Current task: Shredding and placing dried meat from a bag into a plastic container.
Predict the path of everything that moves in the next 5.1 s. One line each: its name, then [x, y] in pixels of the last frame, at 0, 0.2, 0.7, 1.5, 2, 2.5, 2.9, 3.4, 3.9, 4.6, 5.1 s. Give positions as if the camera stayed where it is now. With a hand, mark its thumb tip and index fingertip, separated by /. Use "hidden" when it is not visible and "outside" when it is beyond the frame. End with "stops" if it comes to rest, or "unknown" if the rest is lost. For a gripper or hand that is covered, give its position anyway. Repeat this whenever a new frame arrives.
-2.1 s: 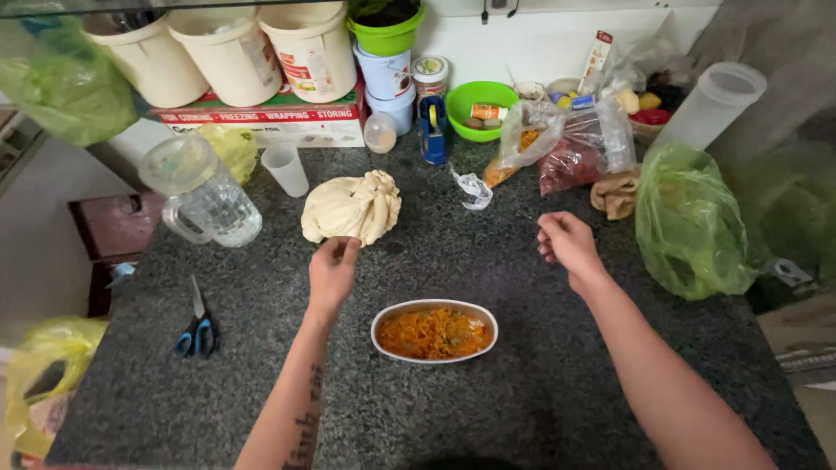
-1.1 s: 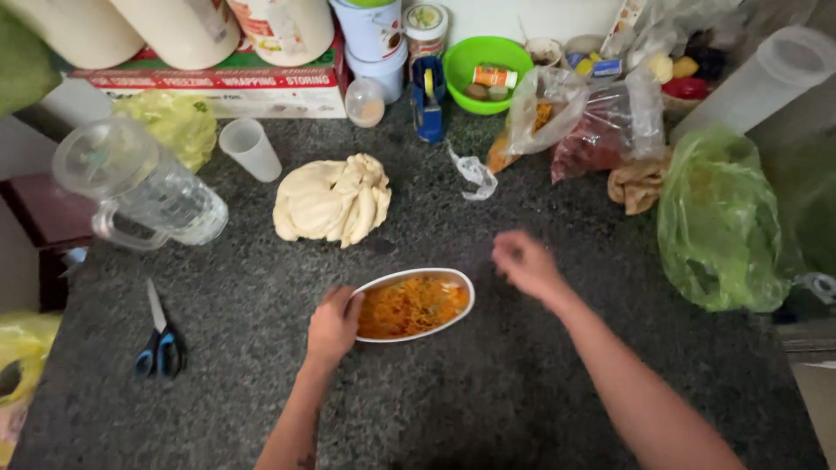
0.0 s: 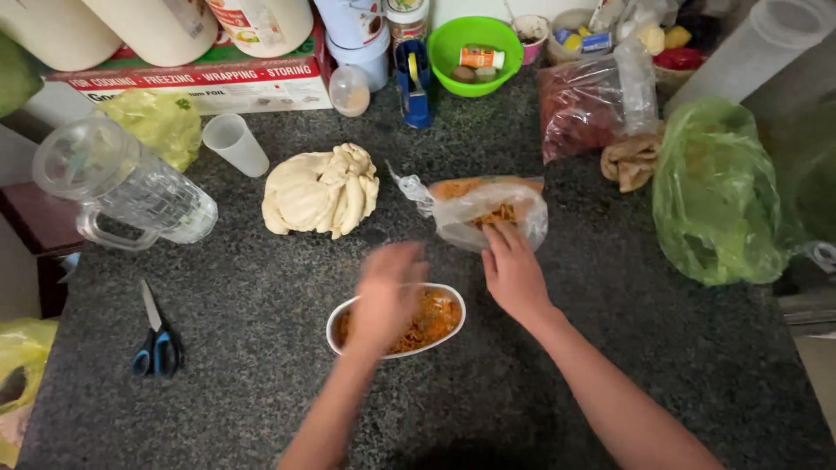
clear plastic bag of orange dried meat: [490, 211] [489, 213] [496, 230] [485, 233] [480, 234] [485, 250] stops
small strip of dried meat: hidden hidden hidden hidden hidden [489, 256] [418, 302] [407, 322] [411, 315] [408, 320] [409, 323]
left hand: [423, 272]/[417, 247] [498, 248]/[513, 241] [471, 231]/[474, 229] [449, 266]/[451, 261] [446, 292]/[449, 280] [446, 298]/[449, 286] [414, 311]/[416, 305] [406, 334]/[406, 328] [412, 328]/[411, 317] [407, 327]/[406, 322] [411, 334]/[410, 327]
right hand: [487, 248]/[485, 224] [488, 259]/[489, 246] [517, 257]/[515, 219] [494, 246]/[483, 241] [486, 244]/[488, 240] [491, 250]/[487, 251] [428, 315]/[418, 307] [413, 325]/[410, 323] [418, 317]/[417, 314] [412, 323]/[410, 328] [417, 322]/[414, 330]

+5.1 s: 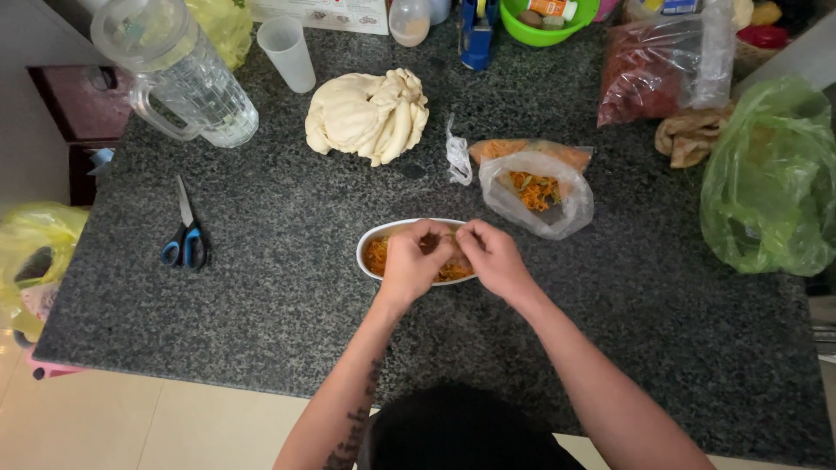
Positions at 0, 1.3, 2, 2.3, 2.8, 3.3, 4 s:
left hand: [453, 244]/[454, 238] [435, 237]/[437, 235] [447, 245]/[444, 245] [434, 238]/[434, 237] [455, 245]/[453, 238] [455, 257]/[450, 250] [452, 250]/[445, 244]
right hand: [460, 236]/[455, 243] [456, 237]/[451, 246] [456, 244]/[453, 241] [453, 247]/[453, 243] [459, 238]/[453, 237] [456, 244]/[455, 234] [472, 225]/[466, 226]

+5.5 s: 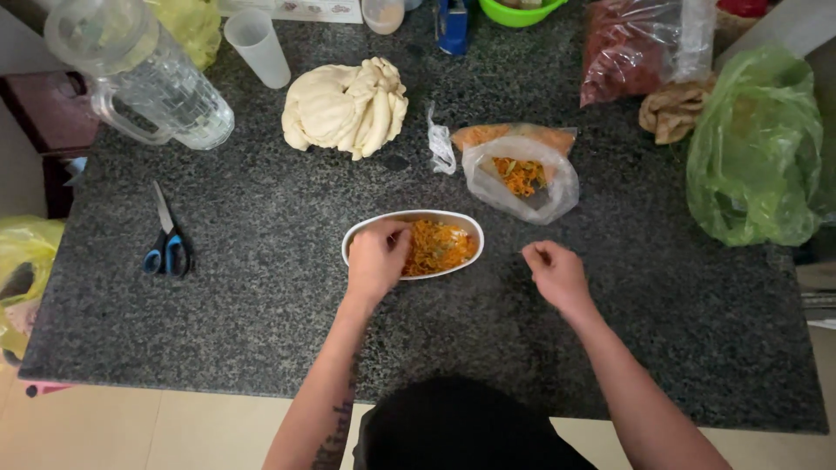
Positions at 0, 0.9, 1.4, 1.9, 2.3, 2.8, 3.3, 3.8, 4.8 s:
yellowish piece of dried meat: hidden hidden [521, 166] [485, 187] [447, 222] [435, 229] [427, 225] [415, 227] [422, 232]
left hand: [406, 235]/[409, 230] [416, 233]/[416, 228] [417, 231]/[419, 228] [425, 228]/[427, 217] [412, 234]/[413, 231] [425, 234]/[425, 227] [425, 238]/[423, 231] [409, 232]/[411, 227] [419, 242]/[413, 241]
right hand: [526, 251]/[527, 255] [519, 175]/[521, 182] [527, 172]/[528, 173] [492, 195]/[490, 199] [453, 231]/[453, 219] [441, 236]/[443, 228] [435, 235]/[431, 225] [425, 230]/[420, 232] [430, 242]/[426, 240]

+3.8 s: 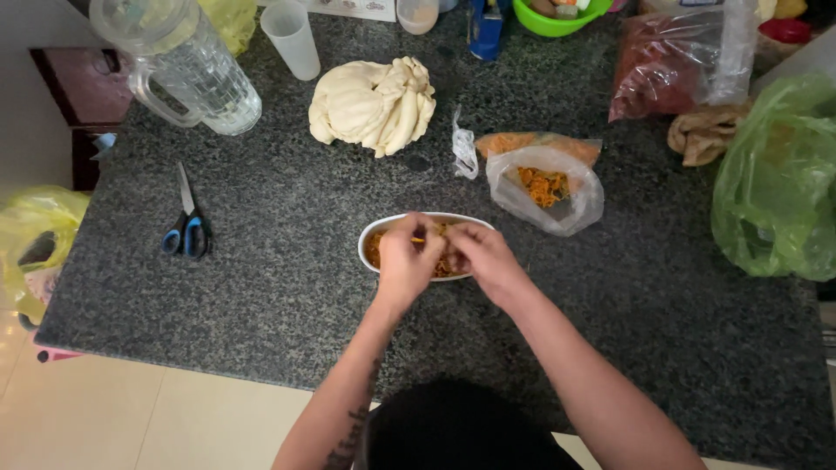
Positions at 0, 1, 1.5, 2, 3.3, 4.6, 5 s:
right hand: [449, 235]/[444, 237] [453, 247]/[448, 245] [454, 241]/[450, 239] [456, 241]/[450, 240] [449, 236]/[446, 233] [453, 229]/[456, 224] [452, 231]/[453, 223]

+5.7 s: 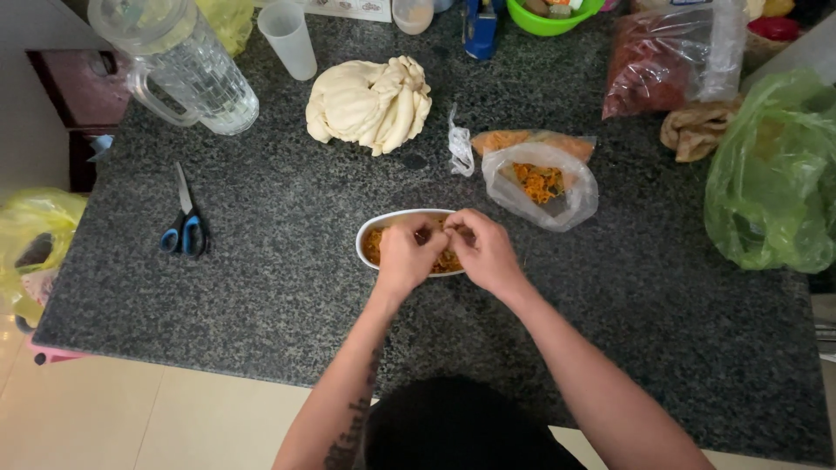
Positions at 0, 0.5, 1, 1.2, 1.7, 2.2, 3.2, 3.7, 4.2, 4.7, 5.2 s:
left hand: [444, 236]/[441, 235] [436, 234]/[436, 224] [444, 242]/[438, 239] [436, 234]/[434, 232] [445, 237]/[441, 232] [438, 234]/[439, 234] [397, 229]/[395, 230] [401, 237]/[402, 234] [419, 226]/[419, 224] stops
right hand: [446, 231]/[446, 225] [458, 228]/[455, 226] [453, 239]/[449, 231] [452, 233]/[446, 230] [452, 235]/[449, 232] [443, 241]/[442, 240] [512, 236]/[510, 241] [546, 250]/[551, 253] [522, 190]/[539, 175] [528, 182]/[542, 173] [550, 175]/[544, 177]

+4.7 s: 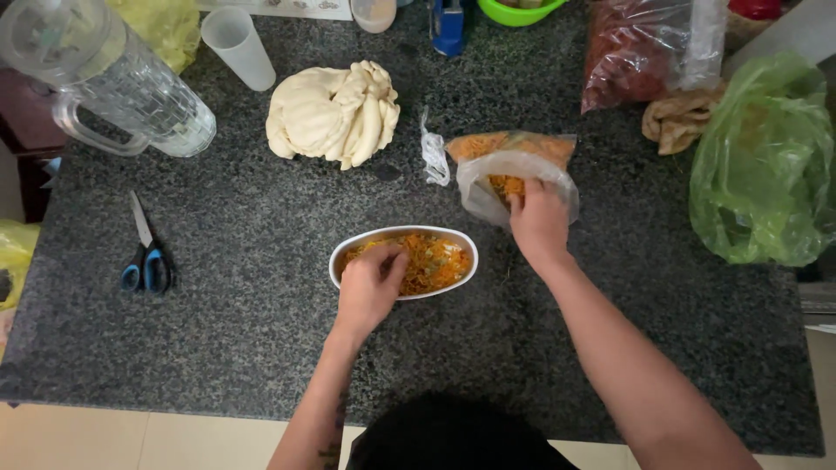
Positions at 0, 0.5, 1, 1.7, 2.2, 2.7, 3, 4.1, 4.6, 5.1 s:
clump of orange dried meat: [515, 188] [522, 196] [519, 209] [414, 288] [387, 276] [398, 257] [411, 246] [394, 270] stops
left hand: [402, 259]/[404, 255] [401, 261]/[403, 258] [421, 314]/[421, 301] [402, 301]/[393, 292] [383, 288]/[379, 285] [372, 279]/[376, 278] [382, 287]/[385, 280] [381, 289]/[384, 281] [392, 285]/[392, 274] [395, 282]/[395, 279]
right hand: [514, 197]/[528, 186] [537, 188]/[531, 188] [531, 182]/[516, 192] [406, 266]/[400, 261] [386, 284]/[382, 270] [402, 251]/[399, 256] [410, 245]/[409, 243] [401, 272]/[399, 270] [409, 272]/[407, 270] [398, 285]/[396, 278]

